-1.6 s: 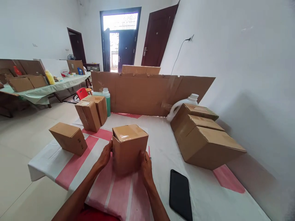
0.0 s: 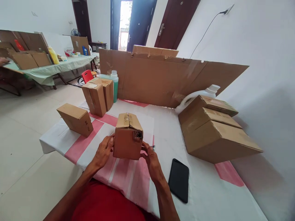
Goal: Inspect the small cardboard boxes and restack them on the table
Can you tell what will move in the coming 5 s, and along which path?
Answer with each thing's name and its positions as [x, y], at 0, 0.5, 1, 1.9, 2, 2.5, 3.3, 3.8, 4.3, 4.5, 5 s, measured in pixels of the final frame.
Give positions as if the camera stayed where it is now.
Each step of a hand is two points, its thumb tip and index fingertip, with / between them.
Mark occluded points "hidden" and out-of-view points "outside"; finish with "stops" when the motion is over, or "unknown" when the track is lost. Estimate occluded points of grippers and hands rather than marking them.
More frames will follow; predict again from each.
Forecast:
cardboard box with crushed corner: [128, 137] [124, 139] [128, 153] [131, 156] [132, 159] [132, 162] [132, 161] [131, 161] [130, 161] [130, 161] [120, 164]
ballpoint pen: [153, 144] [153, 144] [153, 144] [175, 153] [192, 157] [189, 182] [161, 168] [155, 168] stops
black smartphone: [179, 180] [179, 180] [179, 180] [179, 180] [179, 180] [179, 180] [179, 180] [181, 176] [175, 174] [186, 178] [151, 188]
left hand: [113, 138]/[119, 139] [126, 131]/[123, 116] [138, 133]/[135, 123] [135, 133]/[138, 135] [136, 134]/[140, 136] [137, 137]/[140, 140] [137, 137]/[141, 137] [135, 137]/[139, 137] [135, 139]/[139, 139] [134, 138]/[138, 138] [132, 137]/[137, 138]
right hand: [150, 145]/[138, 138] [133, 143]/[133, 134] [140, 145]/[138, 144] [173, 148]/[169, 152] [191, 152]/[186, 152] [162, 162]/[159, 158] [153, 163]/[157, 172] [175, 175]/[184, 178] [171, 173]/[172, 174] [182, 175]/[176, 168] [166, 171]/[133, 168]

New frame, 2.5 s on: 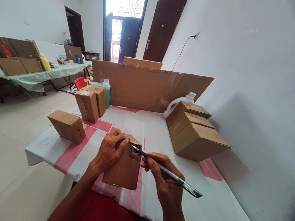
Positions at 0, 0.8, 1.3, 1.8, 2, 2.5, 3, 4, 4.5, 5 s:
cardboard box with crushed corner: [124, 163] [123, 163] [122, 162] [122, 163] [121, 163] [112, 167] [111, 165] [119, 152] [119, 138] [123, 144]
ballpoint pen: [166, 171] [151, 168] [145, 168] stops
black smartphone: [168, 179] [168, 179] [170, 175] [164, 175] [172, 175] [137, 181] [135, 176] [159, 163] [161, 170] [162, 169]
left hand: [127, 139]/[130, 142] [128, 139]/[131, 139] [126, 139]/[129, 139] [126, 141]/[130, 141] [125, 140]/[129, 140] [123, 140]/[127, 140] [121, 139]/[126, 139] [121, 129]/[124, 130] [114, 113]/[119, 115] unknown
right hand: [149, 160]/[146, 156] [144, 165]/[148, 174] [164, 175]/[173, 178] [161, 174]/[162, 175] [169, 174]/[164, 168] [152, 167]/[123, 167] [149, 167]/[125, 164] [168, 159]/[156, 161] [166, 169]/[165, 171] [126, 160]/[127, 152]

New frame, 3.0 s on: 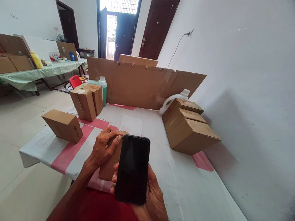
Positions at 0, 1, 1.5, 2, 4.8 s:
cardboard box with crushed corner: [110, 162] [117, 149] [117, 136] [121, 141] [205, 152]
flat cardboard box with printed text: [63, 126] [63, 126] [63, 126] [63, 126] [86, 128]
black smartphone: [133, 169] [156, 157] [158, 165] stops
left hand: [119, 136]/[124, 136] [119, 127]/[122, 127] [111, 111]/[116, 113] unknown
right hand: [147, 162]/[124, 160] [164, 153]/[153, 157] [163, 164]/[162, 165] [124, 157]/[125, 149] [104, 146]/[107, 137]

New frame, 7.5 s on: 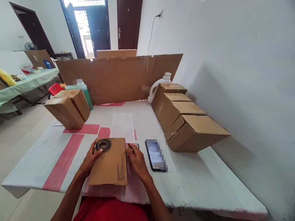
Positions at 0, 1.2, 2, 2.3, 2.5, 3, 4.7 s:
flat cardboard box with printed text: [109, 161] [113, 168] [117, 165] [117, 165] [116, 166] [117, 165] [118, 163]
ballpoint pen: [138, 147] [123, 153] [135, 144] stops
black smartphone: [156, 155] [156, 155] [156, 155] [152, 154] [153, 156] [144, 159] [153, 155]
left hand: [103, 148]/[99, 138] [108, 161]/[104, 143] [106, 159]/[103, 143] [106, 159]/[103, 143] [106, 159]/[103, 143] [106, 159]/[103, 144] [106, 154]/[105, 143]
right hand: [128, 147]/[126, 148] [113, 152]/[114, 154] [136, 149]/[137, 148] [147, 155]/[155, 152] [148, 158]/[158, 156] [146, 156]/[142, 150] [158, 148]/[158, 155]

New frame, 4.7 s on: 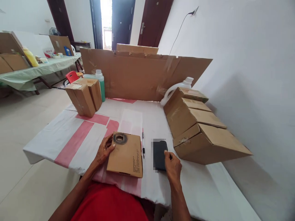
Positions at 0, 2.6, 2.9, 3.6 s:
flat cardboard box with printed text: [125, 155] hidden hidden [218, 165]
narrow cardboard box with white label: [81, 100] [105, 106] [120, 117] [123, 130]
left hand: [115, 144]/[113, 134] [99, 118]/[99, 116] [114, 135]/[112, 128] [116, 151]/[114, 136]
right hand: [165, 150]/[164, 157] [107, 116]/[109, 115] [125, 129]/[127, 125] [138, 146]/[135, 138]

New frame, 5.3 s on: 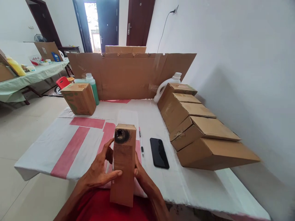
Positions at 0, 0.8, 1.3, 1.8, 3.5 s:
narrow cardboard box with white label: [124, 165] [119, 177] [119, 177] [119, 178] [124, 177]
ballpoint pen: [141, 142] [140, 140] [153, 146] [152, 143] [139, 139]
black smartphone: [159, 153] [159, 153] [159, 153] [159, 153] [154, 162]
left hand: [121, 170]/[114, 139] [122, 151]/[119, 134] [125, 155]/[119, 135] [126, 157]/[121, 134] [129, 157]/[124, 135]

